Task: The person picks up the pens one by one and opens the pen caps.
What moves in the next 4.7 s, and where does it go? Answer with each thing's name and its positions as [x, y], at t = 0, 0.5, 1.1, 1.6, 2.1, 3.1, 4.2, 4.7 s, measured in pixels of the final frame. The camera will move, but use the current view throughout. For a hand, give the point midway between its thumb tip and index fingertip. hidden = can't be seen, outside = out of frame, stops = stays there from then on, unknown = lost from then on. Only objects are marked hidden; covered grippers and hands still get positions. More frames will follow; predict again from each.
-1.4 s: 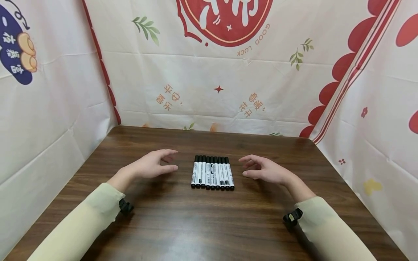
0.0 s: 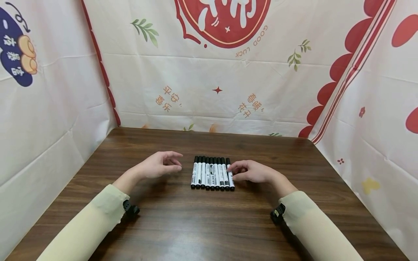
white marker pen: [231, 176] [238, 177] [245, 173] [248, 162] [239, 156] [220, 161] stops
black pen cap: [228, 161] [232, 161] [233, 161] [233, 156] [224, 151] [202, 159] stops
left hand: [188, 163] [188, 164] [190, 164] [191, 162] [196, 160] [210, 162] [211, 159] [210, 159]
right hand: [237, 175] [241, 174] [248, 171] [251, 159] [243, 154] [223, 159] stops

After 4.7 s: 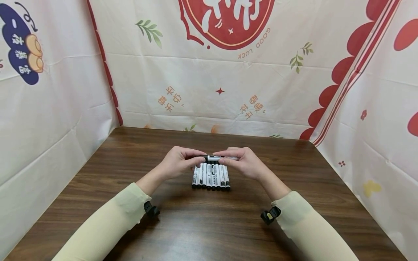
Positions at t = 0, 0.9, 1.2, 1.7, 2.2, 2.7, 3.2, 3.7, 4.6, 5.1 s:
white marker pen: [221, 159] [230, 159] [229, 158] [232, 159] [237, 158] [244, 157] [253, 153] [258, 152] stops
black pen cap: [202, 157] [190, 153] [190, 153] [186, 152] [180, 150] [169, 147] [159, 142] [157, 145] [155, 148] [156, 144]
left hand: [212, 159] [201, 153] [201, 155] [196, 153] [190, 151] [178, 147] [167, 142] [164, 145] stops
right hand: [223, 158] [233, 159] [233, 159] [236, 160] [240, 159] [248, 156] [258, 153] [264, 153] [267, 155] [266, 152]

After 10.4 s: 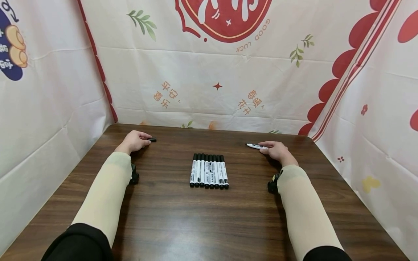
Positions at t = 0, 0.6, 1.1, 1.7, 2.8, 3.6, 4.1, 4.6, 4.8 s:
white marker pen: [225, 173] [225, 173] [225, 173] [225, 173] [225, 173] [225, 173] [225, 173] [230, 175] [237, 174]
black pen cap: [222, 158] [222, 158] [222, 158] [222, 158] [222, 158] [222, 158] [222, 158] [231, 159] [228, 159]
left hand: [157, 140] [157, 140] [151, 139] [158, 141] [191, 164] [195, 167] stops
right hand: [267, 147] [268, 146] [274, 145] [268, 149] [242, 165] [234, 170] [234, 173] [236, 173] [239, 174]

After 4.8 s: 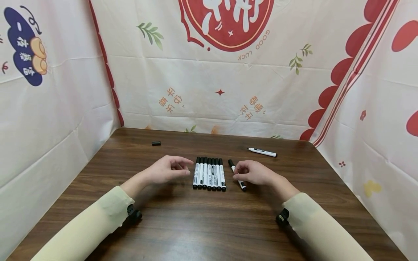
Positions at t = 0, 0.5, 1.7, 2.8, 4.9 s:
white marker pen: [238, 178] [245, 176] [231, 163] [222, 166] [227, 159]
black pen cap: [231, 162] [232, 163] [212, 162] [203, 165] [196, 155]
left hand: [197, 169] [197, 168] [201, 166] [214, 167] [205, 157]
right hand: [241, 176] [249, 175] [235, 162] [222, 166] [235, 158]

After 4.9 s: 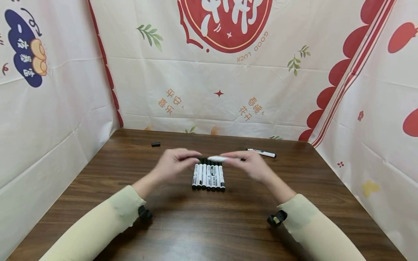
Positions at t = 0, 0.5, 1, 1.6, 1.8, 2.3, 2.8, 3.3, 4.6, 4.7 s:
white marker pen: [226, 159] [242, 158] [242, 161] [246, 163] [247, 164] [251, 165] [255, 167] [260, 168] [264, 167] [265, 166]
black pen cap: [195, 156] [182, 152] [181, 154] [176, 155] [173, 155] [166, 154] [160, 157] [157, 159] [153, 156] [154, 155]
left hand: [204, 157] [193, 153] [190, 155] [185, 156] [183, 156] [173, 155] [167, 159] [163, 160] [158, 156] [158, 156]
right hand: [234, 158] [246, 158] [245, 161] [249, 165] [250, 166] [256, 165] [260, 167] [264, 169] [272, 169] [272, 168]

